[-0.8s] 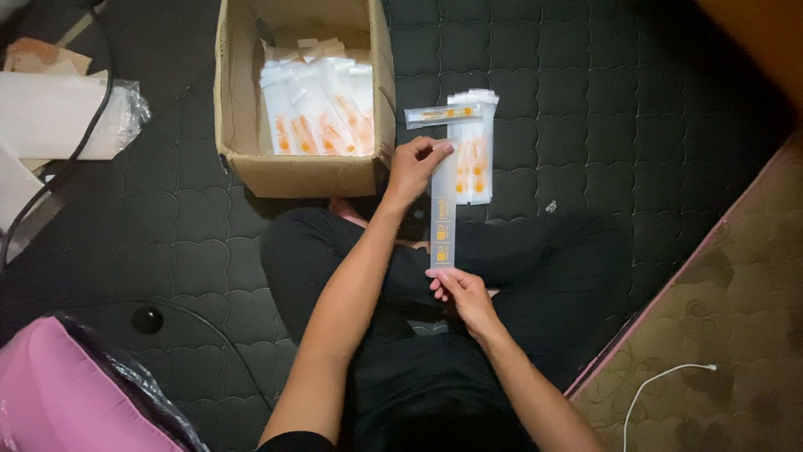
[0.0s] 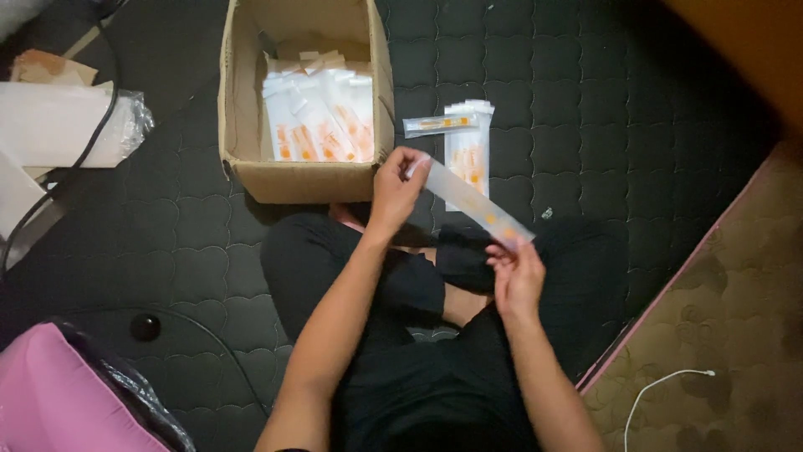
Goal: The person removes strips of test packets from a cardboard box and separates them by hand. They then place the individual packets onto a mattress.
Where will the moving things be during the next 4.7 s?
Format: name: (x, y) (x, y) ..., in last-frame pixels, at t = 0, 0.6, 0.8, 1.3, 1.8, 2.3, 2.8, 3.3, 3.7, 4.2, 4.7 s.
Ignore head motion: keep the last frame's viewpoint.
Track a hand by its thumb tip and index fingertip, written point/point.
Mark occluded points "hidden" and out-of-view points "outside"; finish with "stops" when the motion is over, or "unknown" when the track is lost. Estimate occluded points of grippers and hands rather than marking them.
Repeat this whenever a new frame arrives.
translucent packet with orange print: (472, 203) (470, 202) (477, 199) (471, 197) (472, 197) (471, 198) (471, 198) (445, 214) (437, 219) (439, 194) (440, 203)
left hand: (429, 164)/(426, 161) (422, 204)/(420, 204) (418, 199)/(413, 195) (409, 196)/(401, 184) (410, 197)/(402, 185) (410, 198)/(402, 186) (411, 201)/(407, 186) (437, 210)/(436, 194) (452, 197)/(446, 189) (451, 129)/(449, 137) (441, 144)/(441, 151)
right hand: (522, 240)/(513, 237) (459, 197)/(462, 203) (495, 192)/(499, 200) (529, 191)/(531, 195) (530, 192)/(531, 197) (529, 193)/(531, 197) (530, 192)/(532, 195) (437, 228)/(446, 196) (443, 208)/(447, 212) (435, 230)/(434, 225) (442, 254)/(442, 250)

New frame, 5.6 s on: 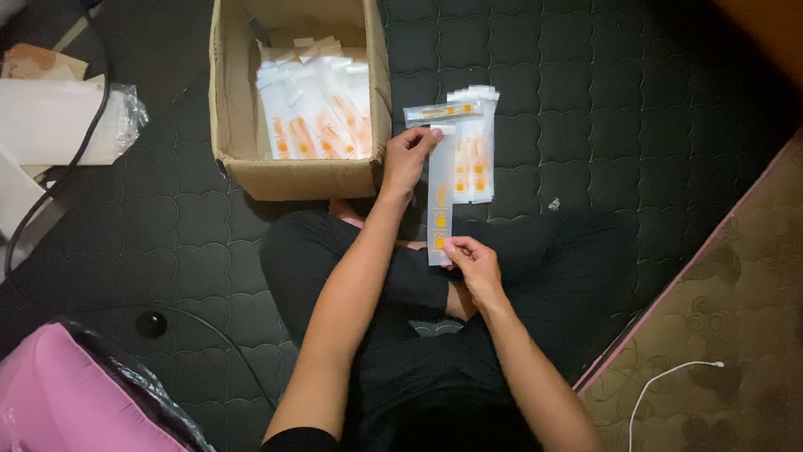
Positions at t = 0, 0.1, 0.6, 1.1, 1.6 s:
translucent packet with orange print: (440, 195) (441, 194) (447, 183) (445, 175) (452, 138)
left hand: (443, 133)/(441, 139) (442, 132)/(441, 139) (448, 138)/(447, 142) (437, 117)/(435, 116) (425, 126)/(427, 101)
right hand: (446, 246)/(445, 242) (446, 247)/(445, 242) (443, 201)/(449, 187) (448, 177)/(452, 165) (459, 141)/(464, 125)

